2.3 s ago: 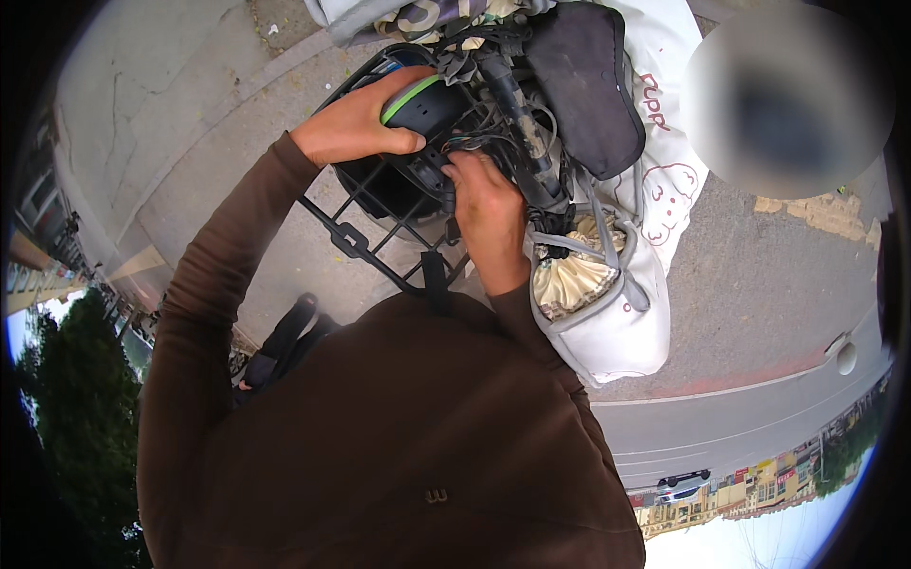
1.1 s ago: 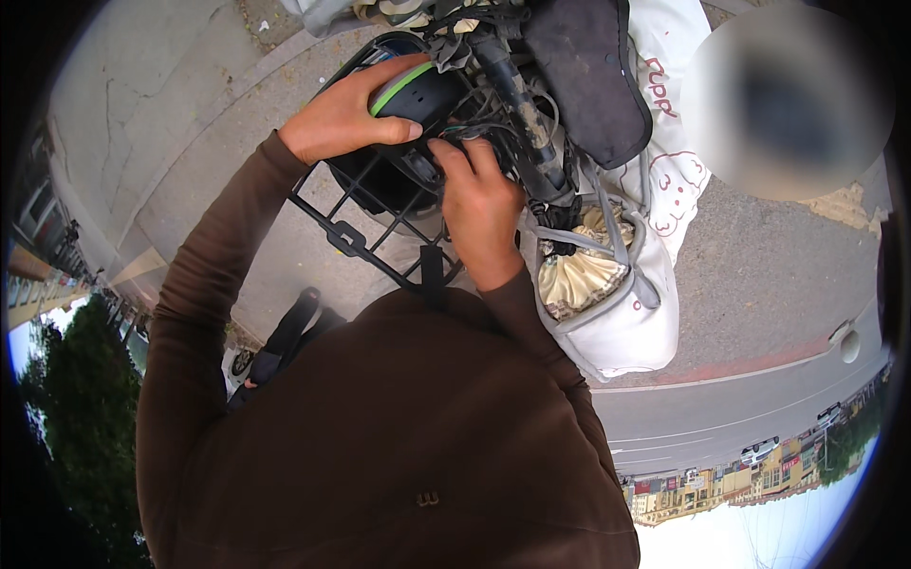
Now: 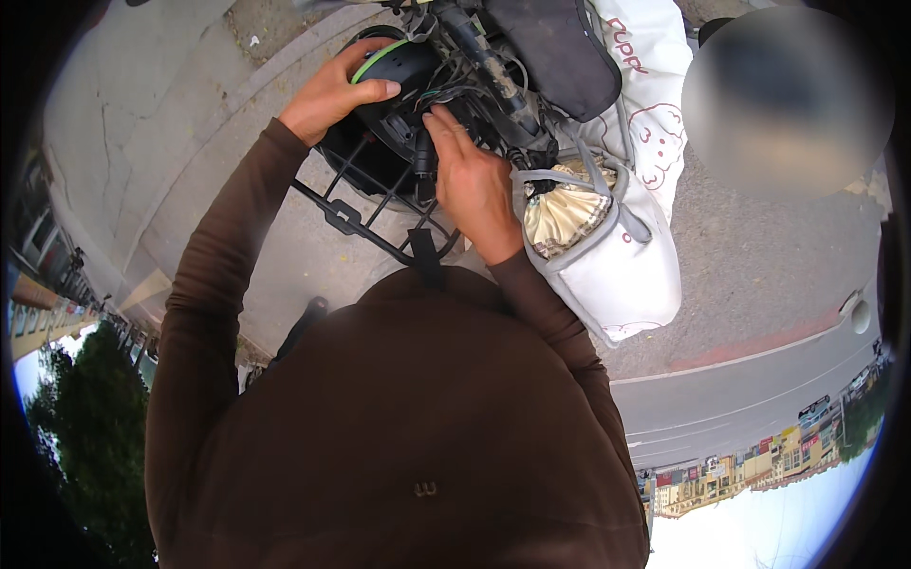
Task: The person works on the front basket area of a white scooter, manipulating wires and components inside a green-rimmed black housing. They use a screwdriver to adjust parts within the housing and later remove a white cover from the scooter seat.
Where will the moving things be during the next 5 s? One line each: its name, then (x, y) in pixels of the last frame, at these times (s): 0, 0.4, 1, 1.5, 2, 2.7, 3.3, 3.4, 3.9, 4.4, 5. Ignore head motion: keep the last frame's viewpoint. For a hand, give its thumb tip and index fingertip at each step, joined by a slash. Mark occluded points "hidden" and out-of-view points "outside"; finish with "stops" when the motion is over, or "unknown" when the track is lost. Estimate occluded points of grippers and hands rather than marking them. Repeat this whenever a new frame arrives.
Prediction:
left hand: (396, 87)/(392, 44) (397, 81)/(398, 44) (396, 72)/(403, 42) (400, 79)/(403, 46) (393, 81)/(396, 48) (405, 125)/(351, 72) (391, 117)/(348, 76) (390, 118)/(346, 76) (397, 118)/(352, 73) (392, 102)/(357, 74) (381, 105)/(348, 85)
right hand: (445, 156)/(430, 120) (444, 159)/(423, 125) (425, 124)/(424, 116) (426, 129)/(436, 126) (420, 129)/(459, 118) (401, 124)/(446, 115) (419, 112)/(420, 96) (417, 112)/(415, 100) (429, 103)/(432, 89) (427, 108)/(437, 88) (415, 106)/(428, 88)

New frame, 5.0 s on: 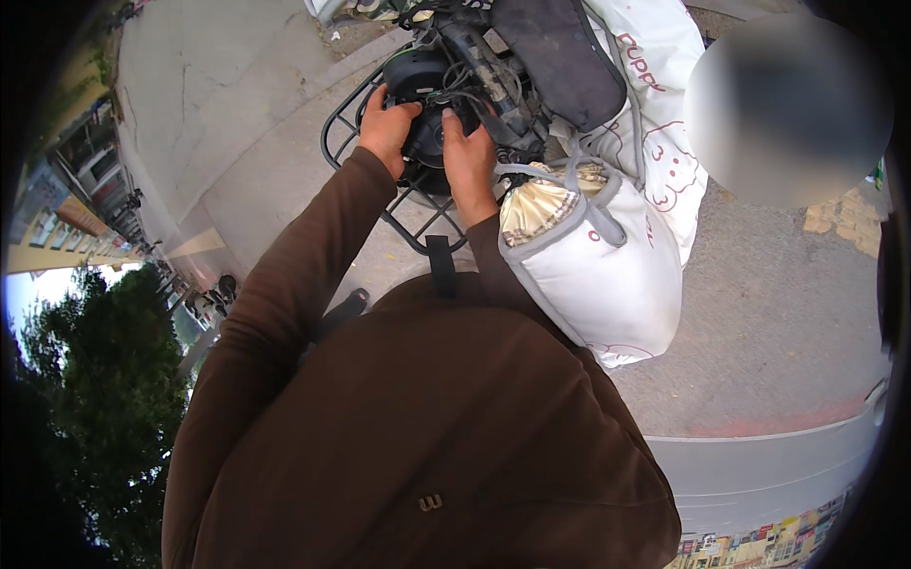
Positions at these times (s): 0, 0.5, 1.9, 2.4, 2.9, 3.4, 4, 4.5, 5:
green-rimmed black display housing: (421, 91) (422, 89) (433, 81) (437, 81) (441, 78) (442, 78) (439, 91) (439, 84) (438, 76)
left hand: (419, 106)/(397, 85) (421, 96)/(402, 83) (428, 99)/(416, 74) (434, 101)/(415, 77) (436, 106)/(420, 74) (439, 109)/(412, 76) (440, 126)/(398, 87) (435, 114)/(400, 79) (437, 112)/(406, 75)
right hand: (446, 110)/(463, 96) (429, 106)/(450, 92) (438, 107)/(466, 95) (447, 107)/(463, 99) (448, 102)/(469, 94) (464, 98)/(471, 93) (470, 118)/(477, 114) (465, 109)/(472, 114) (454, 100)/(464, 102)

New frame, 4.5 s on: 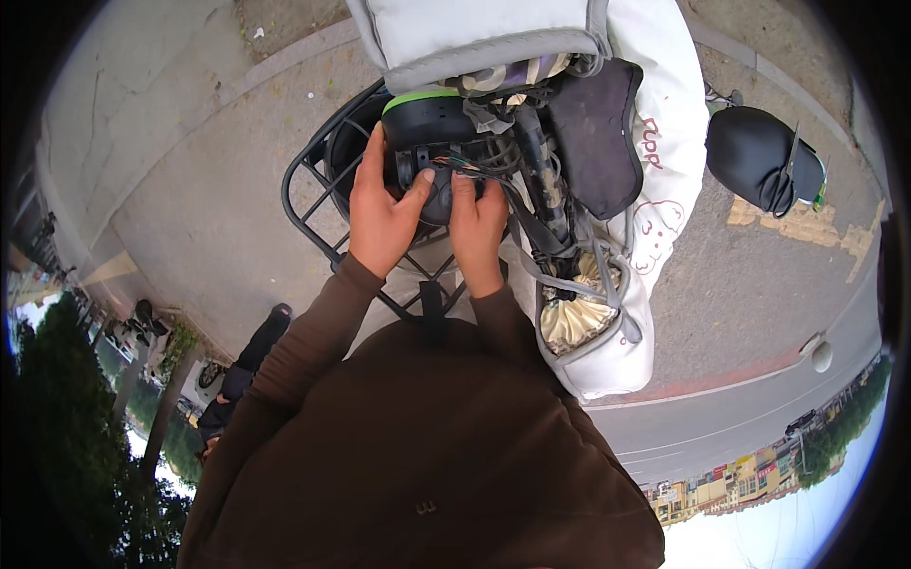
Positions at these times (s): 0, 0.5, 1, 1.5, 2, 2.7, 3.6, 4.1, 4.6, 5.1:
left hand: (427, 174)/(382, 123) (424, 167)/(386, 117) (432, 170)/(387, 121) (425, 163)/(393, 89) (426, 187)/(403, 96) (441, 188)/(417, 97) (445, 186)/(419, 100) (450, 173)/(404, 93) (438, 174)/(401, 93) (437, 174)/(407, 88)
right hand: (461, 168)/(460, 168) (454, 161)/(456, 157) (432, 145)/(448, 140) (430, 150)/(443, 142) (456, 199)/(465, 170) (497, 167)/(496, 161) (477, 190)/(464, 168) (450, 216)/(448, 163) (462, 173)/(477, 132) (445, 176)/(453, 144)

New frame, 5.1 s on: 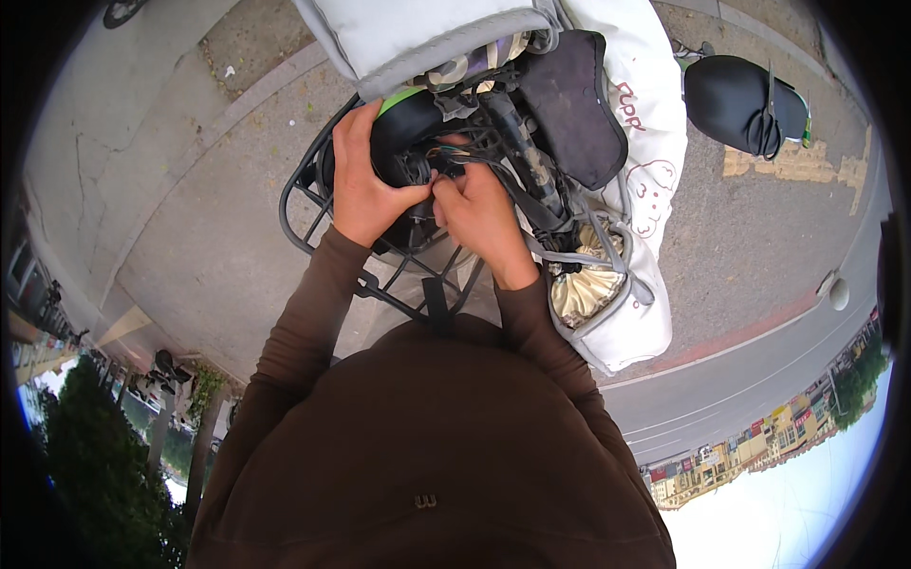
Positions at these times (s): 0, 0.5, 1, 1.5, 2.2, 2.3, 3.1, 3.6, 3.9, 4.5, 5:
left hand: (426, 175)/(381, 98) (425, 168)/(378, 100) (423, 171)/(372, 110) (422, 174)/(378, 98) (421, 171)/(370, 109) (423, 171)/(370, 110) (415, 166)/(361, 98) (413, 164)/(370, 87) (413, 162)/(369, 86) (414, 158)/(362, 88) (407, 176)/(360, 91)
right hand: (434, 176)/(436, 144) (446, 177)/(446, 139) (444, 194)/(445, 156) (437, 176)/(434, 141) (442, 181)/(442, 173) (443, 176)/(445, 170) (441, 166)/(440, 162) (440, 163)/(437, 158) (432, 162)/(431, 154) (436, 146)/(424, 135) (425, 154)/(416, 144)

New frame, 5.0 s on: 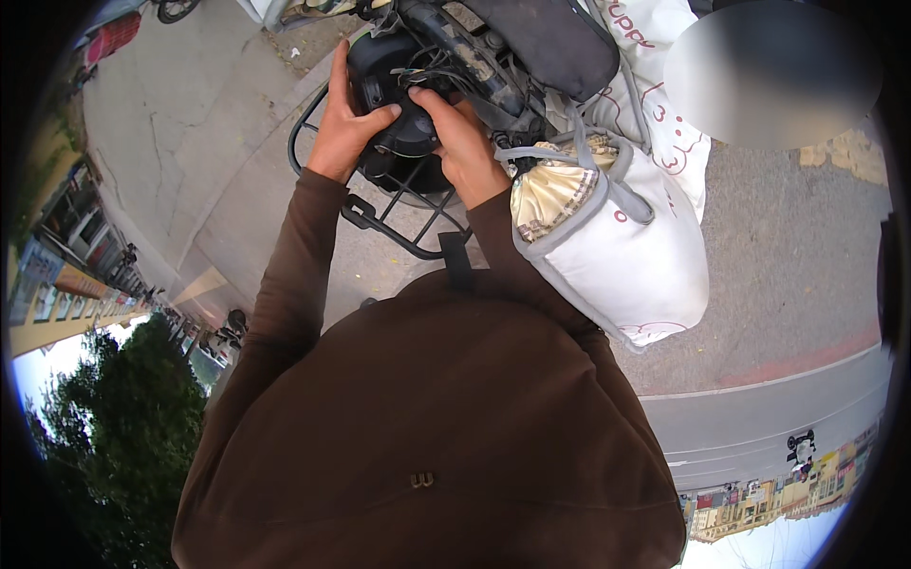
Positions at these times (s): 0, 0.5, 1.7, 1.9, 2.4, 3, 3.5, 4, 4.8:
green-rimmed black display housing: (384, 74) (355, 94) (426, 43) (375, 67) (373, 78) (384, 86) (385, 103) (391, 97) (390, 111)
left hand: (394, 108)/(350, 43) (304, 107)/(334, 78) (363, 55)/(403, 28) (318, 83)/(355, 55) (319, 94)/(355, 77) (334, 104)/(376, 76) (426, 163)/(329, 90) (425, 150)/(339, 70) (440, 146)/(333, 81)
right hand: (415, 88)/(413, 84) (400, 101)/(376, 114) (516, 563)/(509, 563) outside (772, 189)/(751, 183) (480, 66)/(470, 49) (461, 113)/(464, 74) (472, 111)/(455, 100) (484, 87)/(469, 78)

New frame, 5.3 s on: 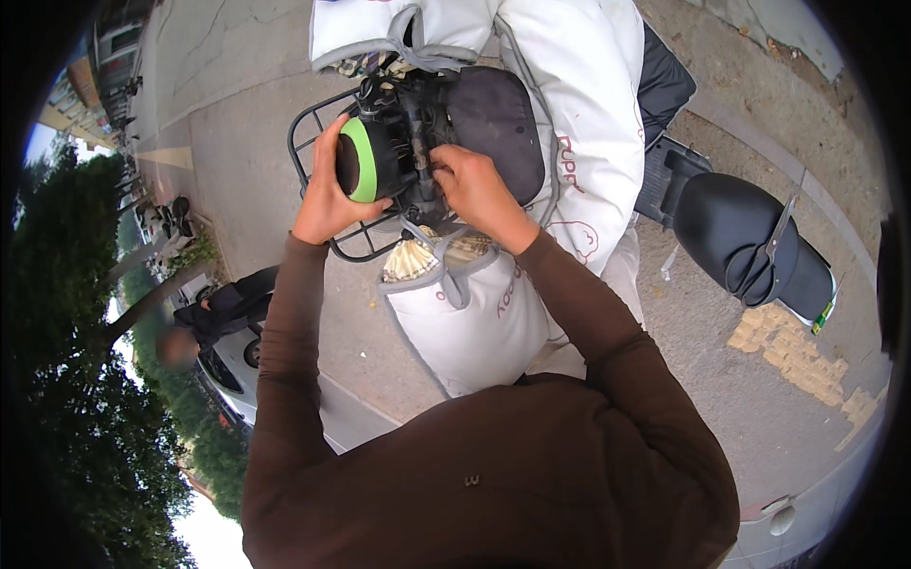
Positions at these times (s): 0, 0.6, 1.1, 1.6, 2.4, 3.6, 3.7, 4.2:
green-rimmed black display housing: (367, 159) (368, 157) (365, 165) (395, 160) stops
left hand: (384, 202)/(344, 118) (384, 201)/(349, 111) (384, 204)/(345, 120) (403, 204)/(386, 109) (370, 149)/(357, 111) (381, 129)/(356, 110) (345, 105)/(330, 93) outside
right hand: (440, 169)/(432, 155) (419, 124)/(411, 115) (427, 127)/(421, 111) (469, 131)/(467, 86) (455, 108)/(418, 87) outside outside outside

